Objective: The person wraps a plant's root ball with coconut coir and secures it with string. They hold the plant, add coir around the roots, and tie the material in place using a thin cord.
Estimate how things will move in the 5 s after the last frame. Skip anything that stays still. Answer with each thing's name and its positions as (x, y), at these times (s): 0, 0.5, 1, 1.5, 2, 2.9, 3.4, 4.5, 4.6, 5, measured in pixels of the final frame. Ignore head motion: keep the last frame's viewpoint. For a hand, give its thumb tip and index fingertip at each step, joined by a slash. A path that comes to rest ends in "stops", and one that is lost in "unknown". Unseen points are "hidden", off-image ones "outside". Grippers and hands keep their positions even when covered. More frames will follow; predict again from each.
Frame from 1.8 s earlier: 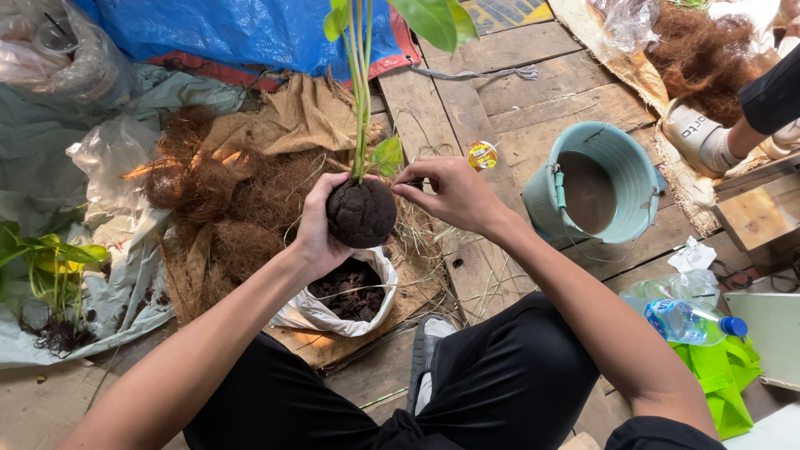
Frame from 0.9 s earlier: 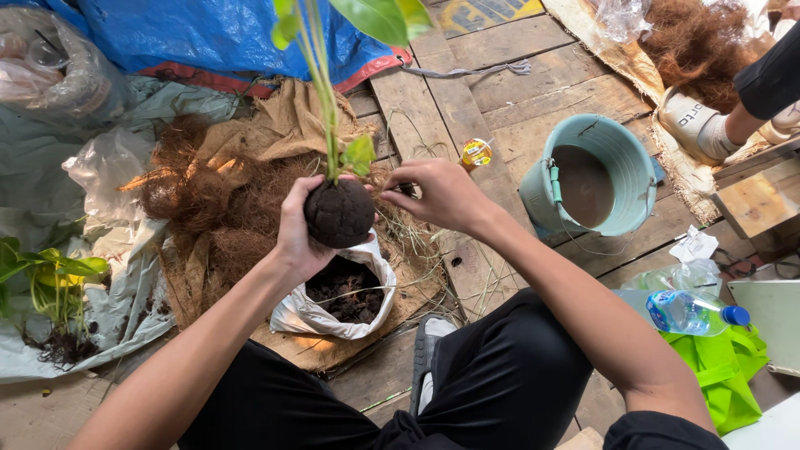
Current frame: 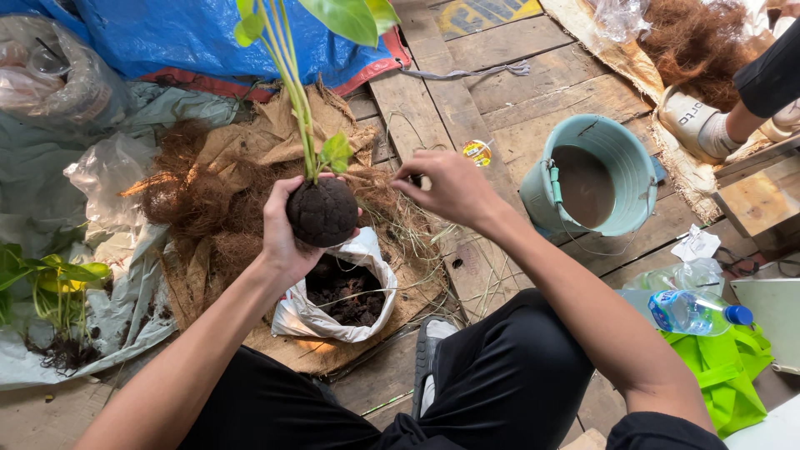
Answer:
leafy plant with soil root ball: (321, 205) (319, 209) (324, 208) (322, 205) (347, 200) (355, 206) (355, 204) (197, 213) (180, 215) (152, 223)
thin pale string: (385, 184) (389, 177) (386, 177) (359, 185) (387, 200) (379, 226) (371, 208) (406, 240) (397, 234) (378, 236)
left hand: (298, 176)/(339, 176) (296, 180)/(333, 181) (298, 180)/(335, 180) (290, 179)/(339, 181) (318, 172)/(369, 181) (336, 184)/(369, 190) (338, 183)/(376, 189) (149, 199)/(209, 184) (134, 204)/(190, 190) (100, 212)/(165, 198)
right hand: (393, 190)/(400, 185) (398, 179)/(403, 187) (408, 137)/(407, 152) (386, 195)/(367, 178) (380, 195)/(371, 183) (387, 220)/(379, 219) (389, 209)/(379, 204) (420, 235)/(421, 218) (410, 233)/(412, 218) (345, 198)/(334, 181)

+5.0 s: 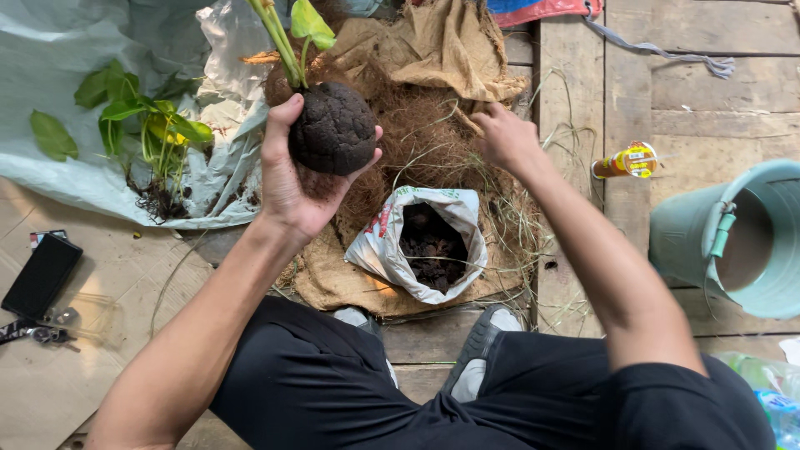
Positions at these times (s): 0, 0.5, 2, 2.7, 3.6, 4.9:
leafy plant with soil root ball: (331, 124) (353, 123) (429, 123) (414, 125) (327, 110) (265, 85)
loose clump of brown coconut coir: (421, 135) (421, 135) (421, 135) (421, 135) (421, 135) (357, 124)
thin pale string: (506, 206) (506, 206) (506, 206) (522, 222) (511, 189) (526, 216)
left hand: (297, 97)/(345, 94) (325, 99)/(358, 90) (407, 87)/(448, 92) (390, 97)/(428, 91) (291, 89)/(338, 77) (214, 60)/(248, 43)
right hand: (481, 144)/(476, 119) (477, 142)/(467, 133) (489, 211)/(466, 193) (518, 229)/(527, 226) (463, 177)/(464, 163) (385, 144)/(380, 118)

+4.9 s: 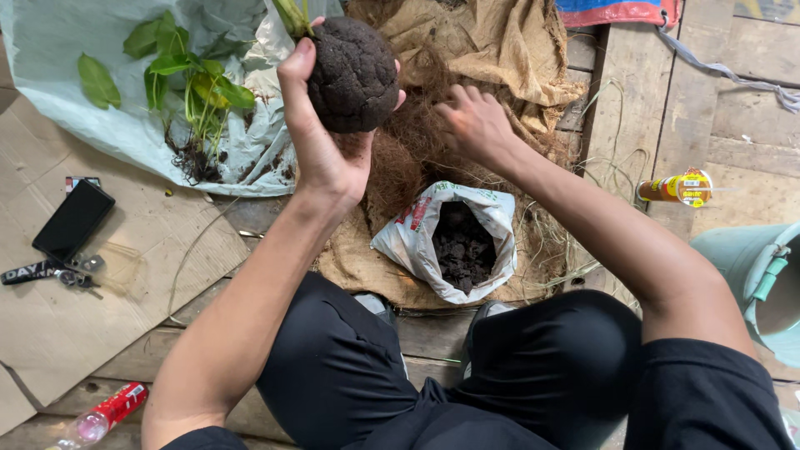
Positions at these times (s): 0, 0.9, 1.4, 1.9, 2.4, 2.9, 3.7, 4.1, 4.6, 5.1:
leafy plant with soil root ball: (350, 72) (358, 67) (394, 62) (458, 58) (482, 62) (493, 46) (572, 33) (644, 54) (653, 37) (533, 60)
loose clump of brown coconut coir: (431, 122) (446, 132) (454, 151) (520, 112) (539, 139) (547, 149) (616, 163) (624, 145) (656, 95) (684, 140)
left hand: (307, 43)/(334, 19) (318, 33)/(358, 20) (369, 45)/(377, 5) (438, 39)/outside (470, 38)/(477, 14) (487, 10)/(501, 6) outside (701, 18)/(659, 7) (697, 60)/(617, 26) (566, 97)/(533, 19)
right hand: (439, 134)/(438, 106) (453, 156)/(478, 123) (407, 159)/(408, 145) (556, 51)/(544, 39) (573, 65)/(560, 49) (570, 97)/(558, 87) (615, 95)/(593, 97) (597, 88)/(594, 89) (641, 54)/(610, 59) (617, 64)/(556, 62)

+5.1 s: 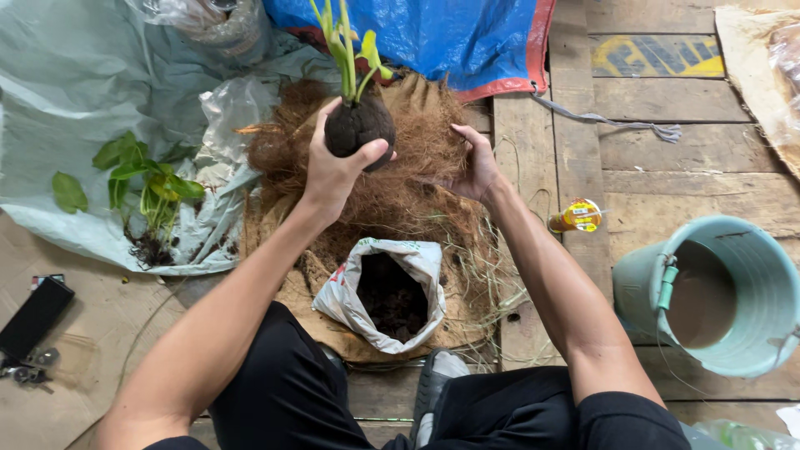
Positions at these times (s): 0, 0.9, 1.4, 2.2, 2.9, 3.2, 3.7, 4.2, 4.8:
leafy plant with soil root ball: (359, 125) (335, 116) (382, 121) (385, 122) (374, 122) (359, 112) (367, 114) (338, 128) (347, 125)
loose clump of brown coconut coir: (419, 148) (370, 149) (393, 160) (386, 145) (372, 141) (360, 133) (369, 136) (345, 150) (353, 148)
white bag of soil: (385, 294) (385, 294) (385, 294) (385, 294) (385, 294) (385, 294) (398, 285) (395, 293) (398, 280)
left hand: (383, 144)/(358, 101) (371, 133)/(314, 88) (391, 144)/(358, 94) (336, 115)/(357, 118) (320, 114)/(362, 113) (304, 115)/(318, 134) (312, 110)/(321, 127) (279, 124)/(304, 146) (286, 119)/(313, 141)
right hand: (455, 122)/(421, 130) (382, 129)/(353, 131) (414, 104)/(376, 111) (397, 93)/(372, 116) (392, 93)/(398, 111) (441, 116)/(435, 129) (404, 252)/(405, 244) (412, 285)/(408, 280) (402, 317)/(396, 264)

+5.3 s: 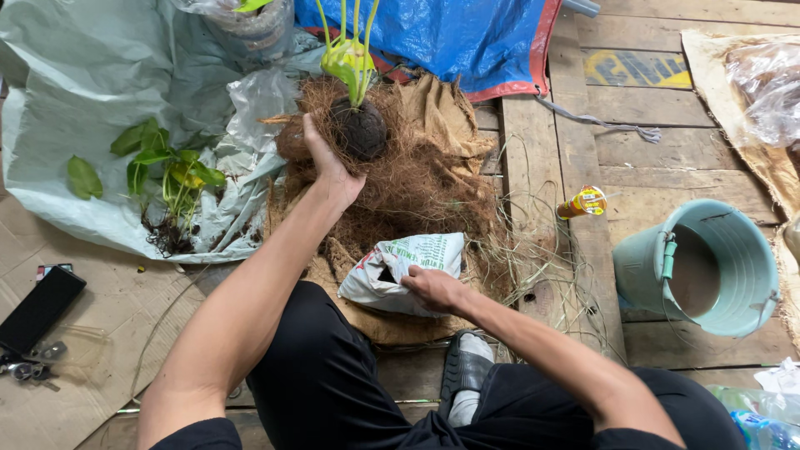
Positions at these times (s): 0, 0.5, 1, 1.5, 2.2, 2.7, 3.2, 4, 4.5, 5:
leafy plant with soil root ball: (360, 125) (378, 129) (441, 118) (456, 132) (452, 167) (434, 158) (428, 139) (450, 134) (439, 148) (426, 147)
loose clump of brown coconut coir: (365, 148) (385, 152) (439, 137) (454, 148) (449, 180) (433, 172) (428, 151) (448, 146) (440, 158) (428, 155)
white bag of soil: (402, 274) (410, 330) stops
left hand: (307, 119)/(330, 142) (326, 116)/(340, 144) (387, 110)/(406, 121) (402, 106)/(429, 104) (423, 129)/(453, 146) (398, 122)/(434, 139) (395, 123)/(416, 127) (421, 99)/(431, 87) (415, 114)/(428, 104) (397, 116)/(409, 135)
right hand: (412, 288)/(409, 286) (414, 233)/(403, 199) (418, 192)/(466, 80) (437, 173)/(460, 107) (444, 204)/(458, 143) (449, 157)/(466, 102) (432, 162)/(450, 109) (483, 124)/(470, 96) (464, 121)/(448, 117) (490, 116)/(506, 83)

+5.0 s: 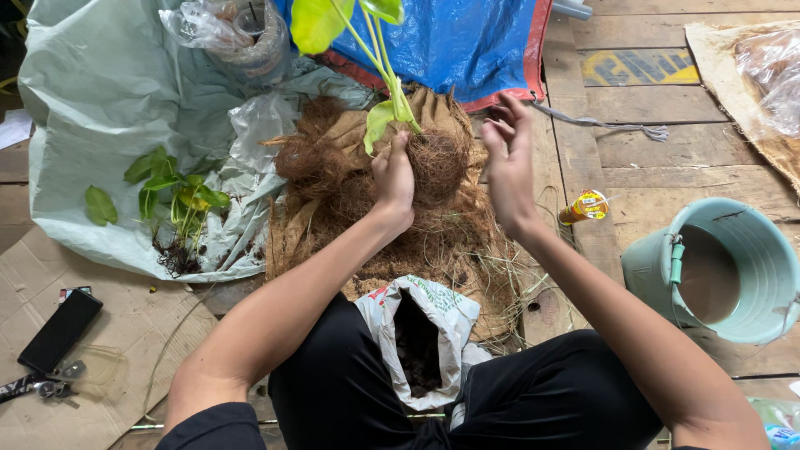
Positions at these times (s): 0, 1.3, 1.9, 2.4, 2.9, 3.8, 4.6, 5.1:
leafy plant with soil root ball: (431, 160) (451, 177) (476, 168) (461, 165) (443, 163) (448, 160) (433, 178) (440, 169)
loose clump of brown coconut coir: (434, 167) (451, 186) (475, 175) (460, 172) (443, 171) (449, 166) (434, 184) (442, 175)
thin pale string: (519, 269) (519, 269) (519, 269) (519, 269) (519, 269) (519, 269) (524, 242) (490, 127)
left hand: (402, 132)/(414, 149) (437, 134)/(458, 132) (404, 117)/(397, 107) (447, 131)/(456, 125) (421, 133)/(438, 133) (416, 132)/(432, 132) (406, 147)/(424, 155) (416, 138)/(436, 145)
right hand: (488, 128)/(503, 96) (472, 146)/(452, 144) (505, 140)/(474, 145) (486, 144)/(469, 138) (458, 139)/(442, 133) (531, 203)/(528, 195) (524, 232)/(533, 221) (497, 145)/(489, 140)

